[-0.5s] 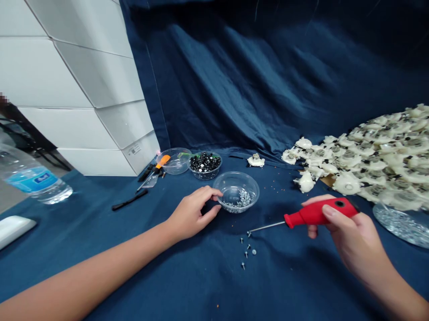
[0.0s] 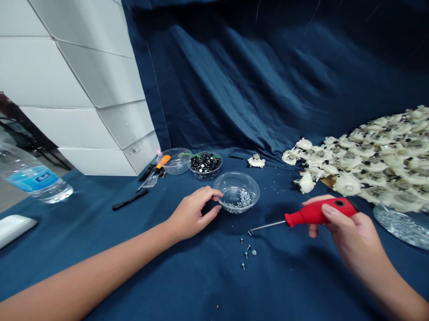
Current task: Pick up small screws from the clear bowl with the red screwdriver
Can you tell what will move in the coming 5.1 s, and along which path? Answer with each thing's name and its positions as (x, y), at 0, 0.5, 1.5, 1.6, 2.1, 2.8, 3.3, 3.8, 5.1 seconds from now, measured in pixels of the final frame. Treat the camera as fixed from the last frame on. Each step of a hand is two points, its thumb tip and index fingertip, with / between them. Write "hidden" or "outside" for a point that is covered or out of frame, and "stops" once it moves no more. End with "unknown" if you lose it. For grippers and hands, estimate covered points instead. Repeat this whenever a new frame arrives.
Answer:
red screwdriver: (311, 213) (309, 214) (314, 213) (314, 213) (321, 213) (307, 222) (310, 218) (311, 221) (307, 218)
bunch of small silver screws: (247, 250) (247, 250) (247, 250) (247, 250) (247, 250) (247, 250) (247, 250) (247, 250) (247, 240)
right hand: (318, 203)/(306, 206) (315, 206)/(305, 208) (321, 205)/(310, 206) (324, 203)/(309, 205) (329, 206)/(317, 206) (316, 212)/(299, 212) (318, 208)/(306, 209) (316, 213)/(307, 213) (312, 209)/(303, 211)

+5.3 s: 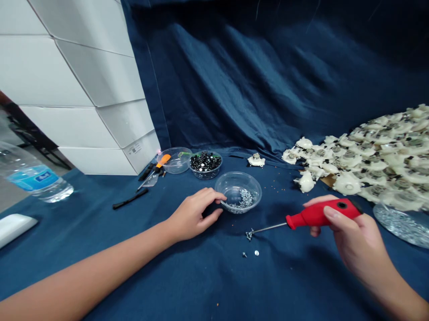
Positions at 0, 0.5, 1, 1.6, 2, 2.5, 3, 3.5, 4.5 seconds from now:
red screwdriver: (313, 215) (317, 222) (311, 224) (315, 214) (315, 213) (320, 213) (318, 214) stops
bunch of small silver screws: (249, 235) (251, 246) (248, 246) (252, 237) (253, 235) (252, 235) (251, 236) stops
right hand: (317, 206)/(309, 208) (323, 210)/(313, 213) (317, 214)/(304, 216) (323, 202)/(311, 207) stops

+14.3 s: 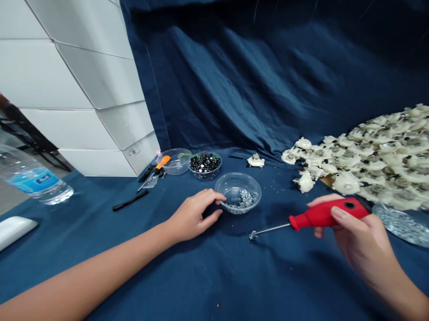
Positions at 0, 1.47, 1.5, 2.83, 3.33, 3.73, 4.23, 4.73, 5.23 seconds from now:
red screwdriver: (318, 215) (320, 213) (320, 213) (319, 214) (321, 213) (325, 212) (342, 206) (327, 209) (314, 211)
bunch of small silver screws: (253, 235) (254, 234) (254, 234) (253, 233) (253, 231) (254, 230) (249, 205) hidden hidden
right hand: (324, 205)/(314, 207) (327, 205)/(315, 206) (327, 205)/(316, 205) (324, 205)/(313, 206) (327, 203)/(316, 205) (334, 204)/(319, 204) (359, 200)/(333, 195) unknown

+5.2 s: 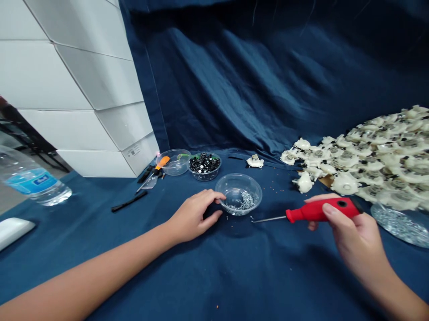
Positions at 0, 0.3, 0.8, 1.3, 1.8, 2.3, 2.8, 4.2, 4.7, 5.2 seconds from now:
red screwdriver: (313, 211) (311, 210) (282, 214) (309, 208) (314, 208) (308, 203) (313, 204) (309, 204) (318, 204) (309, 199)
left hand: (220, 211)/(227, 200) (219, 210)/(229, 191) (219, 211)/(229, 189) (219, 212)/(229, 191) (219, 211)/(229, 192) (219, 211)/(229, 193) (219, 211)/(229, 194) (219, 212)/(229, 194) (219, 212)/(229, 195) (221, 211)/(228, 207)
right hand: (320, 205)/(310, 205) (317, 205)/(306, 204) (291, 214)/(279, 207) (318, 202)/(306, 203) (323, 199)/(308, 202) (313, 194)/(306, 205) (320, 194)/(308, 200) (317, 195)/(307, 201) (328, 194)/(312, 199) (318, 199)/(304, 200)

